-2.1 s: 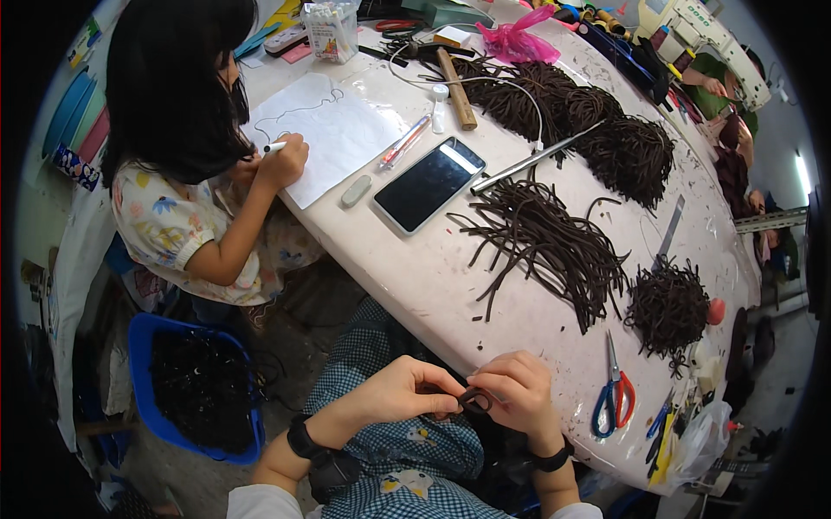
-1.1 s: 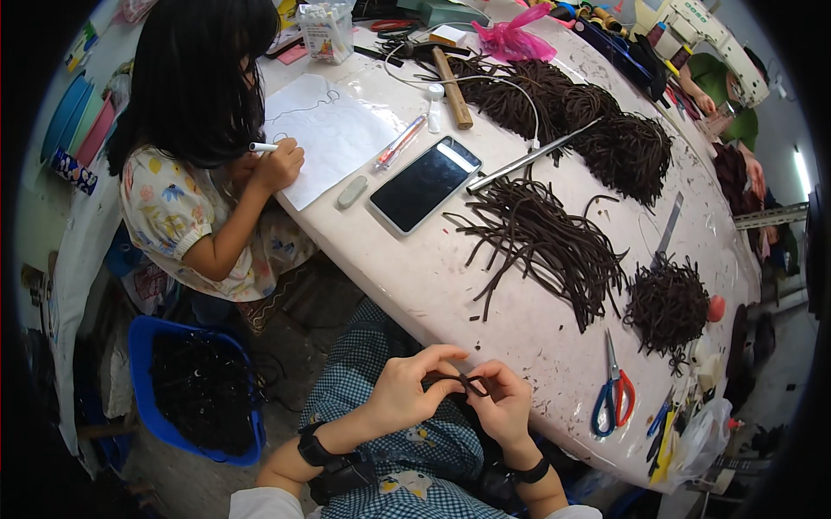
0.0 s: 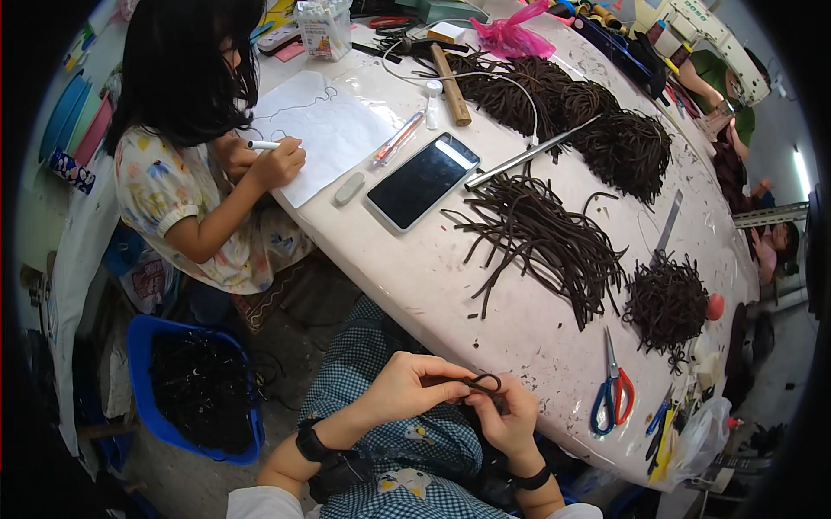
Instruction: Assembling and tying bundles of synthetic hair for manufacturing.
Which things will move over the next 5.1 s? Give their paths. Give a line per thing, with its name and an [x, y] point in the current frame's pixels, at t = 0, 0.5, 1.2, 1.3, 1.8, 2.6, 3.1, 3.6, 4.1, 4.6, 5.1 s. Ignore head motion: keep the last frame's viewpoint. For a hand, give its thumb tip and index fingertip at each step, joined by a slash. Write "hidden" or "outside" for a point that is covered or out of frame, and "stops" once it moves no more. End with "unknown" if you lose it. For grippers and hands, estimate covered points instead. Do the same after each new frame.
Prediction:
dark brown cord: [475, 384] [476, 372] [477, 371] [473, 353] [452, 330] [467, 362] [463, 367] [462, 369] [466, 381] [474, 404] [470, 378]
left hand: [462, 389]/[471, 376] [464, 377]/[469, 366] [470, 379]/[476, 376] [465, 362]/[471, 360] [444, 332]/[447, 333] [461, 364]/[462, 354] [451, 375]/[455, 368] [453, 375]/[456, 371] [452, 392]/[457, 384] [454, 412]/[462, 408] [459, 381]/[465, 355]
right hand: [470, 394]/[477, 385] [494, 390]/[502, 376] [479, 376]/[485, 364] [474, 381]/[484, 359] [464, 388]/[464, 380] [469, 396]/[474, 388] [468, 383]/[468, 375] [466, 379]/[468, 370] [474, 387]/[475, 374] [489, 385]/[478, 379] [470, 380]/[472, 374]

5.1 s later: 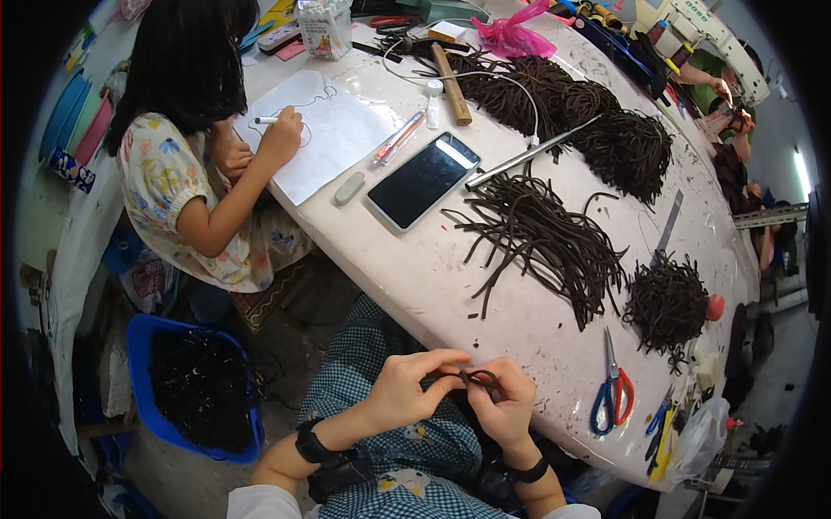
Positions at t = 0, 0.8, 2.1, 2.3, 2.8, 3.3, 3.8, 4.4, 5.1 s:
dark brown cord: [470, 378] [473, 366] [474, 371] [474, 376] [472, 362] [476, 366] [475, 372] [479, 374] [483, 354]
left hand: [459, 380]/[465, 354] [461, 376]/[466, 363] [460, 379]/[460, 370] [460, 387]/[462, 376] [469, 376]/[469, 365] [469, 375]/[471, 365] [468, 361]/[467, 365] [477, 362]/[471, 371] [478, 339]/[466, 350]
right hand: [470, 379]/[472, 373] [463, 392]/[468, 382] [463, 382]/[484, 378] [478, 376]/[495, 365] [477, 379]/[494, 353] [477, 379]/[482, 369] [481, 386]/[478, 378] [475, 389]/[471, 392] [477, 370]/[471, 364]

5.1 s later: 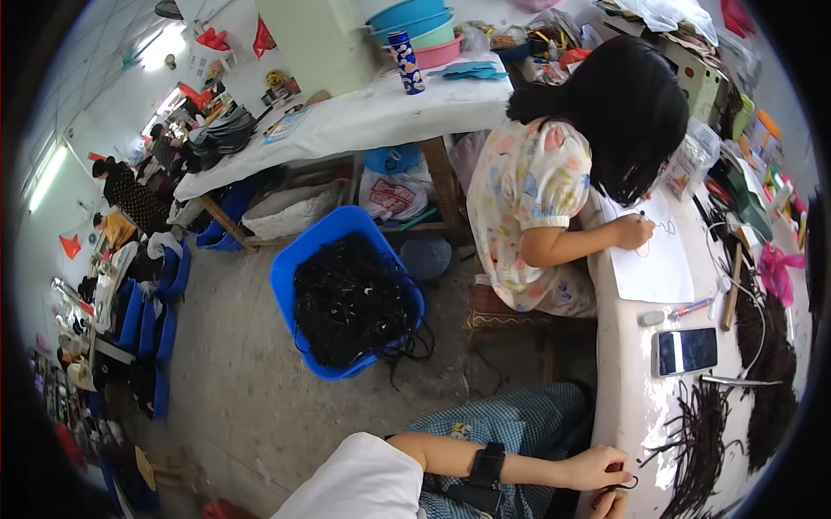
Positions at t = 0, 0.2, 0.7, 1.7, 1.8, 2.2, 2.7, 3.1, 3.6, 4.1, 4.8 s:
dark brown cord: [619, 485] [622, 486] [617, 481] [610, 484] [611, 486] [609, 490] [609, 490] [611, 485] [605, 487] stops
left hand: [629, 474]/[611, 475] [631, 473]/[617, 482] [610, 480]/[617, 480] [617, 487]/[618, 486] [612, 492]/[615, 489] [609, 497]/[611, 494] [612, 496]/[611, 495] [610, 493]/[612, 491] [604, 484]/[601, 481] [603, 482]/[603, 485] [607, 472]/[606, 479]
right hand: [609, 492]/[605, 486] [617, 493]/[611, 488] [615, 491]/[611, 494] [600, 494]/[599, 487] [600, 495]/[597, 488] [598, 499]/[597, 492] [596, 500]/[595, 493] [611, 500]/[617, 491] [609, 496]/[610, 491] [592, 492]/[601, 492] [598, 497]/[601, 492]

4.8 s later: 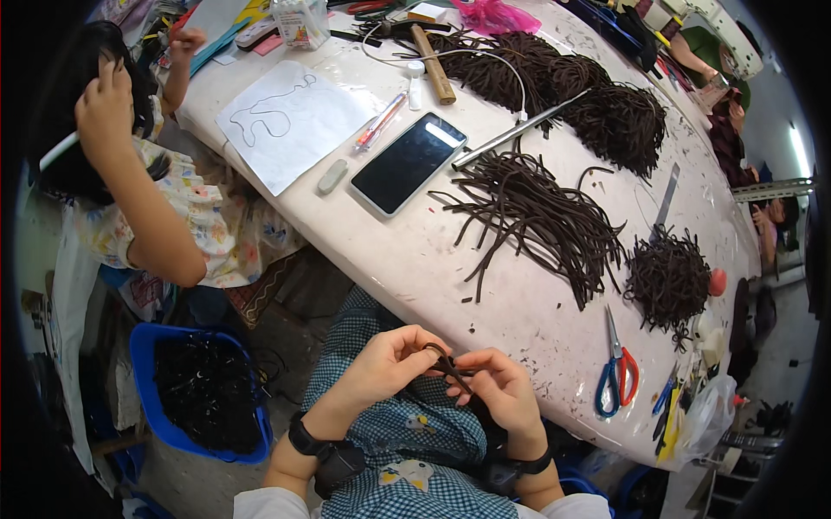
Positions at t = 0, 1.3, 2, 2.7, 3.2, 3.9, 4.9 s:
dark brown cord: hidden hidden [634, 222] [545, 312] [456, 379] [428, 325] [450, 349]
left hand: [438, 353]/[450, 354] [464, 375]/[466, 369] [467, 374]/[471, 369] [484, 439]/[500, 403] [448, 380]/[448, 370] [425, 352]/[432, 341] [433, 362]/[435, 344]
right hand: [463, 377]/[462, 369] [614, 329]/[608, 304] [638, 250]/[638, 249] [464, 418]/[465, 408] [456, 380]/[455, 374] [445, 392]/[441, 388] [463, 353]/[466, 349]

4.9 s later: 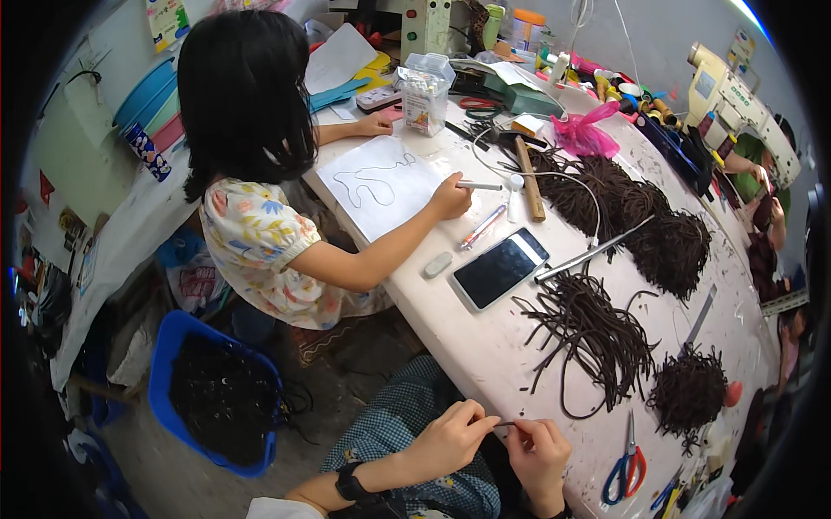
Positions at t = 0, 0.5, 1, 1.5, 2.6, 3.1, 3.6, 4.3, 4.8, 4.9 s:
dark brown cord: [504, 423] [504, 421] [498, 423] [511, 420] [466, 398] hidden hidden [484, 431] [537, 423] [533, 424]
left hand: [487, 431]/[493, 417] [496, 427]/[498, 418] [498, 427]/[502, 415] [503, 431]/[512, 424] [466, 372]/[472, 365] [462, 184]/[459, 193] [455, 290]/[457, 293] [475, 428]/[485, 417] [532, 424]/[539, 412] [530, 425]/[536, 414]
right hand: [512, 428]/[517, 425] [508, 424]/[515, 426] [512, 426]/[520, 429] [514, 420]/[517, 425] [478, 405]/[481, 400] [473, 405]/[476, 398] [468, 404]/[473, 394] [484, 433]/[490, 430] [533, 434]/[536, 426] [534, 437]/[537, 429]

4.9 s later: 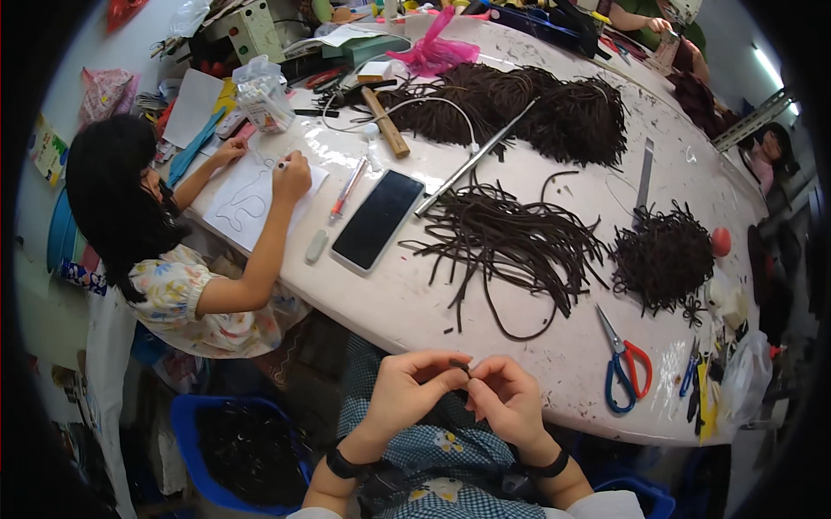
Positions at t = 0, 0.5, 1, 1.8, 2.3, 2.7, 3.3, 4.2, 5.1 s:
dark brown cord: [465, 371] [481, 356] [478, 354] [458, 345] [453, 346] [458, 346] [476, 367] [483, 366] [489, 394]
left hand: [461, 374]/[464, 359] [479, 363]/[480, 362] [476, 368]/[478, 365] [452, 349]/[456, 351] [449, 347]/[449, 349] [453, 348]/[451, 349] [472, 369]/[467, 369] [471, 374]/[478, 370] [472, 409]/[479, 400]
right hand: [471, 385]/[472, 375] [490, 374]/[489, 366] [485, 371]/[485, 365] [475, 380]/[479, 378] [484, 404]/[477, 405] [490, 395]/[483, 392] [477, 413]/[474, 421] [490, 381]/[489, 374] [505, 376]/[502, 369]

